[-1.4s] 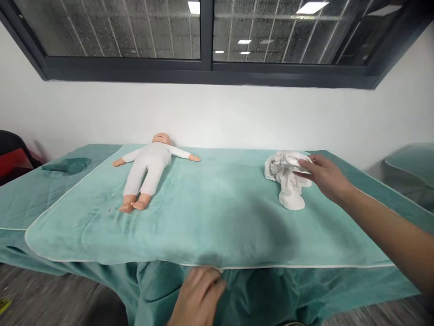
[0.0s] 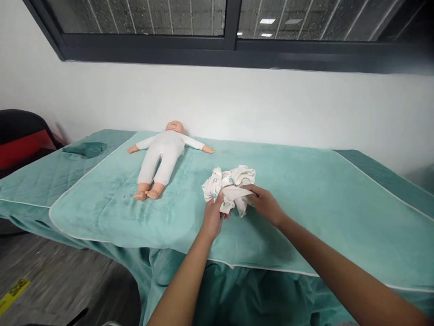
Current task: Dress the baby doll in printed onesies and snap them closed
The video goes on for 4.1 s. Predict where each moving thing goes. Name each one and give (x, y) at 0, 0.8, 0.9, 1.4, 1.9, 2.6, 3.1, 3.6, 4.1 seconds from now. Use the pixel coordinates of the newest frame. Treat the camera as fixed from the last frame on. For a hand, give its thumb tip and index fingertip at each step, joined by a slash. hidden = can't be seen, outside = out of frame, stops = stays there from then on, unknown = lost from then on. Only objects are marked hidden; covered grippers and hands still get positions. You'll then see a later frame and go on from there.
white printed baby top: (231, 197) (260, 213) (256, 214) (225, 213) (232, 213) (228, 215) (230, 222) (237, 238) (234, 239)
white printed baby pants: (234, 177) (254, 181) (254, 181) (247, 179) (325, 206) (352, 220) stops
left hand: (223, 193)/(227, 204) (206, 189)/(212, 188) (199, 188)/(206, 186) (169, 189)/(171, 190) (193, 187)/(196, 183) (196, 192)/(202, 188) (190, 184)/(199, 168) (190, 190)/(208, 185) (190, 190)/(192, 208)
right hand: (247, 194)/(242, 189) (289, 225)/(286, 224) (283, 225)/(272, 218) (251, 184)/(247, 184) (323, 205)/(332, 210) (253, 188)/(248, 188) (218, 204)/(220, 198) (223, 220)/(219, 200) (224, 202)/(225, 199)

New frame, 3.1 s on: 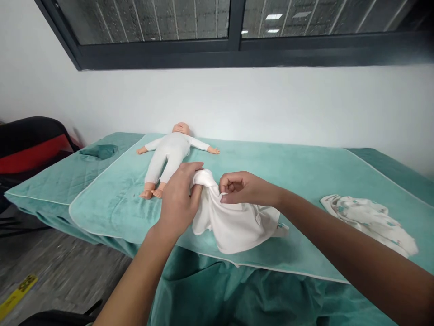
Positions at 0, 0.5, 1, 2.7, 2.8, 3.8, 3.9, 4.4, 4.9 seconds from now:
white printed baby top: (234, 219) (240, 234) (237, 235) (255, 190) (250, 196) (244, 186) (243, 182) (241, 179) (241, 178)
left hand: (196, 183)/(204, 167) (195, 188)/(211, 184) (195, 188)/(197, 205) (182, 182)/(187, 167) (188, 179)/(191, 170) (226, 170)/(227, 165) (227, 168)/(225, 157) (231, 165)/(226, 158) unknown
right hand: (222, 202)/(225, 197) (226, 217)/(222, 199) (227, 200)/(229, 197) (322, 185)/(334, 187) (318, 182)/(325, 182) (252, 170)/(253, 165) (255, 168)/(254, 156) (248, 165)/(253, 157) (246, 164)/(252, 159)

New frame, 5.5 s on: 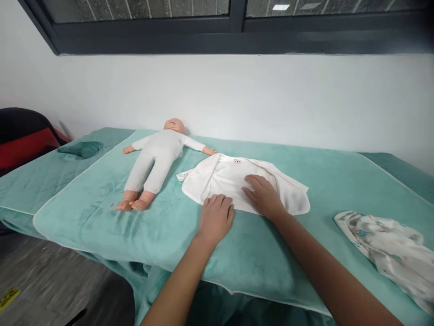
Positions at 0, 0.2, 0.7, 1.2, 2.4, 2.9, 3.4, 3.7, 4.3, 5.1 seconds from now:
white printed baby top: (241, 183) (242, 184) (241, 185) (243, 187) (243, 186) (241, 187) (240, 187) (239, 188) (238, 188) (239, 194)
left hand: (230, 207)/(232, 203) (218, 210)/(224, 205) (207, 206)/(210, 204) (182, 184)/(186, 171) (183, 181)/(185, 179) (184, 181)/(186, 180) (185, 182)/(187, 181) (185, 182)/(187, 181) (183, 183)/(187, 183) (158, 185)/(150, 185)
right hand: (245, 189)/(244, 181) (254, 217)/(255, 208) (261, 218)/(263, 217) (226, 176)/(224, 174) (213, 203)/(206, 195) (296, 186)/(301, 190) (309, 165)/(310, 164) (267, 192)/(267, 189) (269, 219)/(272, 221) (166, 131)/(172, 137)

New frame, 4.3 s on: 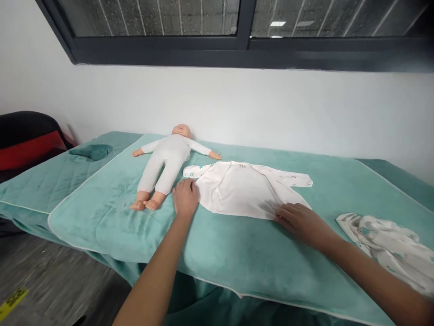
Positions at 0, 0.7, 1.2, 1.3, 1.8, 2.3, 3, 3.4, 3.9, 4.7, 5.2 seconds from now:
baby doll: (171, 152) (170, 151) (194, 142) (216, 149) (254, 180) (250, 186) (259, 184) (257, 183) (256, 182) (249, 181) (253, 181)
white printed baby top: (244, 190) (245, 196) (245, 196) (245, 196) (245, 196) (230, 195) (232, 192) (232, 190) (228, 191) (247, 182) (246, 177)
left hand: (193, 185)/(196, 184) (169, 186)/(161, 186) (201, 192)/(190, 189) (225, 204)/(214, 200) (266, 234)/(254, 221) (221, 176)/(219, 175) (203, 167)/(203, 169) (223, 170)/(223, 173) (218, 171)/(215, 169) (250, 154)/(251, 153) (262, 165)/(258, 157)
right hand: (276, 219)/(278, 222) (175, 136)/(180, 141) (197, 116)/(200, 125) (217, 120)/(216, 129) (254, 152)/(255, 149) (214, 168)/(215, 167) (223, 165)/(226, 165) (226, 162)/(224, 161) (274, 167)/(276, 167) (263, 171)/(266, 163) (264, 172)/(263, 174)

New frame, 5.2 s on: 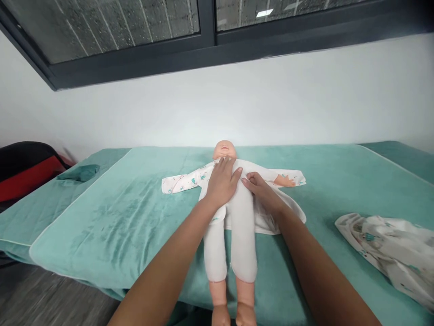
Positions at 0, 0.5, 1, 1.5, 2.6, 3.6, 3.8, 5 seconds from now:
baby doll: (234, 190) (223, 182) (215, 182) hidden (216, 196) (216, 196) (216, 196) (213, 194)
white printed baby top: (227, 186) (237, 192) (247, 198) (251, 193) (220, 190) (217, 196) (216, 196) (216, 192)
left hand: (240, 172)/(237, 163) (257, 167)/(265, 161) (245, 170)/(250, 170) unknown

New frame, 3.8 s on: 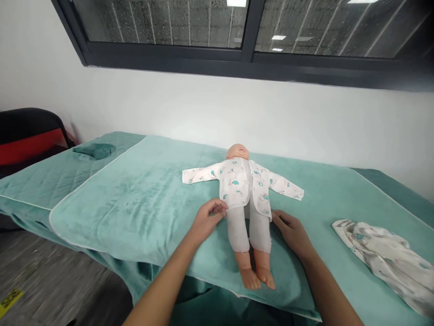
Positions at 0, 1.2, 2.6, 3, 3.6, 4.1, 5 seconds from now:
baby doll: (244, 186) (244, 182) (250, 173) stops
white printed baby top: (244, 184) (243, 182) (242, 170) stops
white printed baby pants: (385, 257) (385, 257) hidden (280, 210) outside (232, 294) (255, 301)
left hand: (224, 214)/(228, 211) (231, 186)/(228, 177) (238, 209)/(241, 199) (281, 190)/(275, 180) unknown
right hand: (270, 215)/(268, 221) (263, 179)/(263, 180) unknown

